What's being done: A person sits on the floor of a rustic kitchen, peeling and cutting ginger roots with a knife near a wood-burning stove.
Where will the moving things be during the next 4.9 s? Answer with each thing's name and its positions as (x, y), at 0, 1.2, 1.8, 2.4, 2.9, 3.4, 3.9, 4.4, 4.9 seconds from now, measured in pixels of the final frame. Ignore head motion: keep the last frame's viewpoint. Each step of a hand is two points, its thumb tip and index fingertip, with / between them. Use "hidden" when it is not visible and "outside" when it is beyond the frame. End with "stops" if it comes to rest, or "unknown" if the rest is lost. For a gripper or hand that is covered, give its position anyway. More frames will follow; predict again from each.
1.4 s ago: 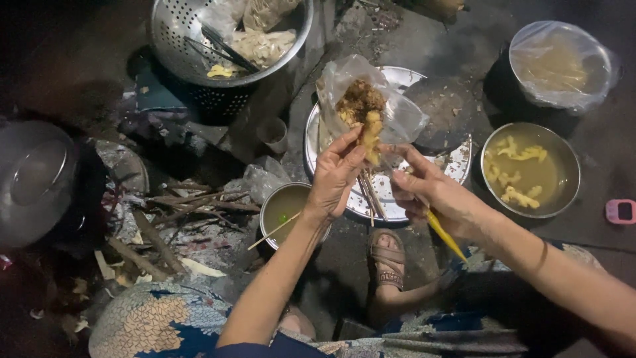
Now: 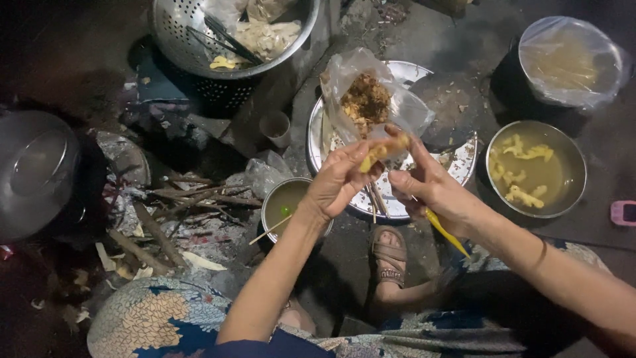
yellow-handled knife: (425, 209) (427, 211) (429, 211) (430, 203) (423, 204) (432, 199) (427, 203) (442, 198) (421, 211)
left hand: (368, 144)/(381, 135) (370, 149)/(364, 149) (368, 149)/(364, 145) (370, 147)/(367, 145) (369, 149)/(369, 141) (368, 151)/(374, 143) (367, 152)/(374, 141) (362, 149)/(371, 138) (364, 147)/(370, 130)
right hand: (386, 168)/(388, 132) (388, 173)/(391, 144) (391, 175)/(384, 147) (395, 162)/(386, 146) (389, 168)/(385, 136) (400, 162)/(390, 140) (390, 171)/(390, 129) (413, 153)/(396, 133) (387, 175)/(382, 141)

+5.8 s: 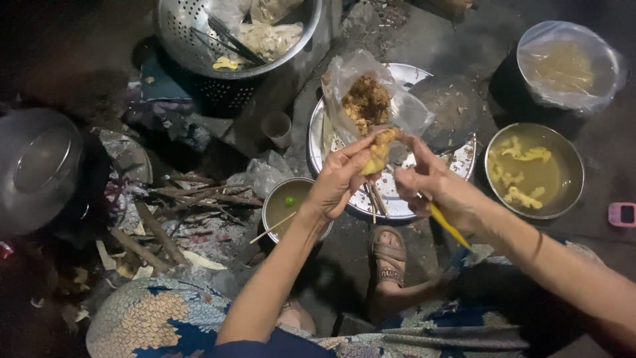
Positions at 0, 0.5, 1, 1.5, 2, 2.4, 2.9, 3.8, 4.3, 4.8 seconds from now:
ginger root piece: (379, 152) (373, 156) (372, 158) (369, 157) (368, 157) (368, 156) (362, 149) (365, 148) (369, 152) (368, 153)
left hand: (368, 151)/(374, 131) (368, 151)/(376, 137) (377, 169)/(375, 147) (371, 168)/(373, 149) (368, 167)/(375, 149) (368, 165)/(375, 150) (366, 156)/(369, 139) (368, 157)/(363, 141) (369, 159)/(372, 144) (370, 159)/(376, 145)
right hand: (393, 166)/(387, 138) (387, 178)/(386, 128) (394, 175)/(382, 145) (397, 174)/(384, 156) (397, 172)/(385, 158) (398, 175)/(383, 167) (410, 158)/(391, 144) (393, 166)/(380, 139) (398, 168)/(383, 145) (399, 167)/(385, 148)

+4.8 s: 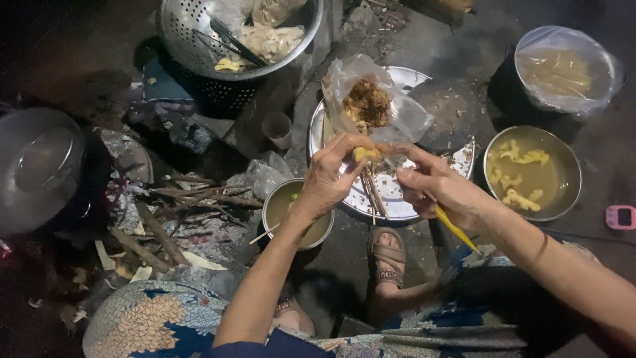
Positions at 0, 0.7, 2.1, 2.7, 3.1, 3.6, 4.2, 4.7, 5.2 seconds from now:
yellow-handled knife: (432, 205) (441, 197) (441, 192) (427, 204) (437, 194) (433, 201) (435, 196) (423, 207) (415, 209)
left hand: (368, 159)/(375, 146) (374, 158)/(381, 149) (375, 162)/(358, 155) (368, 151)/(372, 133) (366, 156)/(379, 137) (367, 157)/(378, 133) (351, 142)/(366, 136) (362, 148)/(357, 127) (358, 148)/(354, 131)
right hand: (397, 168)/(383, 149) (405, 156)/(389, 147) (407, 150)/(396, 137) (391, 162)/(386, 127) (409, 153)/(392, 134) (399, 162)/(387, 141) (403, 157)/(388, 144) (389, 170)/(376, 148) (386, 178)/(378, 150)

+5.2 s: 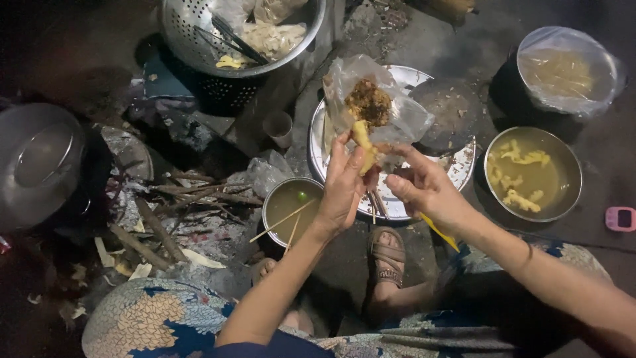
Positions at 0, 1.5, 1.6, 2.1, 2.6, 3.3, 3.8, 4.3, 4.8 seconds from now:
ginger root piece: (364, 144) (362, 160) (363, 161) (366, 159) (367, 159) (365, 153) (367, 152) stops
left hand: (361, 148)/(357, 130) (336, 140)/(364, 154) (336, 139)/(366, 155) (349, 142)/(370, 154) (347, 138)/(373, 147) (341, 132)/(369, 150) (350, 138)/(372, 151) (353, 142)/(373, 148) (352, 141)/(376, 142)
right hand: (388, 179)/(381, 150) (378, 182)/(381, 132) (375, 188)/(379, 135) (375, 184)/(375, 138) (372, 189)/(379, 128) (378, 186)/(379, 123) (376, 187)/(377, 127) (375, 177)/(376, 134) (389, 171)/(379, 134)

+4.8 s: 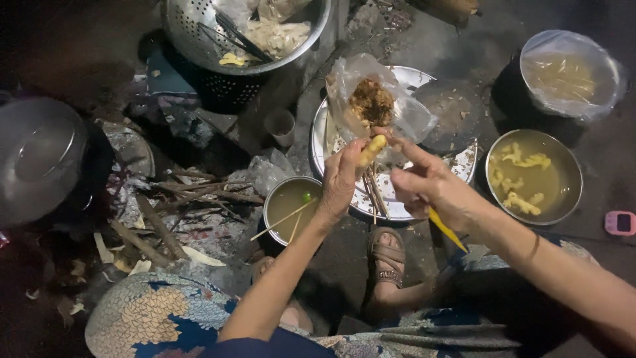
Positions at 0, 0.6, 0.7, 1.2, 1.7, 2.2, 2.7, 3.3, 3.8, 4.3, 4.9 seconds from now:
ginger root piece: (372, 151) (372, 152) (371, 153) (368, 158) (356, 141) (341, 138) (342, 138) (346, 139) (344, 147) (349, 142) (354, 149)
yellow-handled knife: (426, 207) (424, 209) (424, 205) (430, 196) (424, 199) (406, 207) (405, 200) (413, 196) (420, 194) (424, 196) (404, 214)
left hand: (354, 141)/(377, 142) (356, 137)/(378, 148) (357, 137)/(376, 148) (354, 139)/(372, 147) (349, 132)/(347, 126) (336, 131)/(326, 123) (339, 132)/(325, 123) (340, 134)/(329, 123) (342, 133)/(327, 126) (342, 130)/(345, 126) (333, 130)/(352, 137)
right hand: (390, 171)/(381, 134) (387, 171)/(379, 135) (390, 168)/(378, 136) (400, 154)/(389, 129) (396, 161)/(383, 140) (374, 173)/(363, 143) (378, 160)/(367, 142) (387, 155)/(374, 145) (389, 149)/(375, 133) (393, 148)/(381, 132) (363, 183)/(369, 133)

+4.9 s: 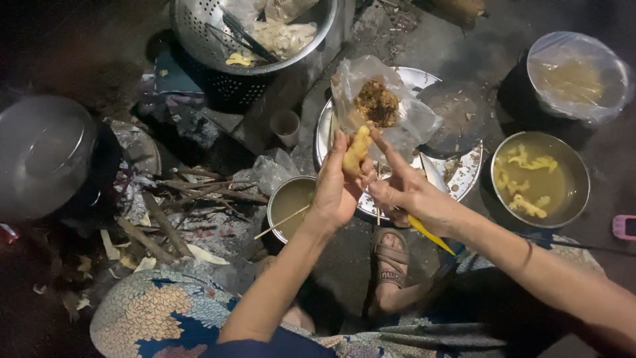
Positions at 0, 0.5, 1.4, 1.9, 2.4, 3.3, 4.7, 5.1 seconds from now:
ginger root piece: (357, 150) (361, 158) (356, 161) (305, 199) hidden hidden (317, 192) (335, 173)
yellow-handled knife: (405, 215) (427, 195) (432, 181) (439, 181) (433, 186) (342, 205) (425, 188) (475, 194)
left hand: (336, 131)/(355, 138) (346, 135)/(359, 144) (343, 137)/(361, 141) (307, 201)/(304, 194) (314, 203)/(314, 197) (305, 212)/(304, 213) (318, 201)/(312, 194) (337, 185)/(334, 180)
right hand: (365, 183)/(372, 134) (393, 151)/(382, 136) (404, 139)/(403, 123) (408, 143)/(406, 141) (402, 150)/(404, 126) (325, 208)/(326, 211) (379, 199)/(389, 198) (396, 210)/(408, 203)

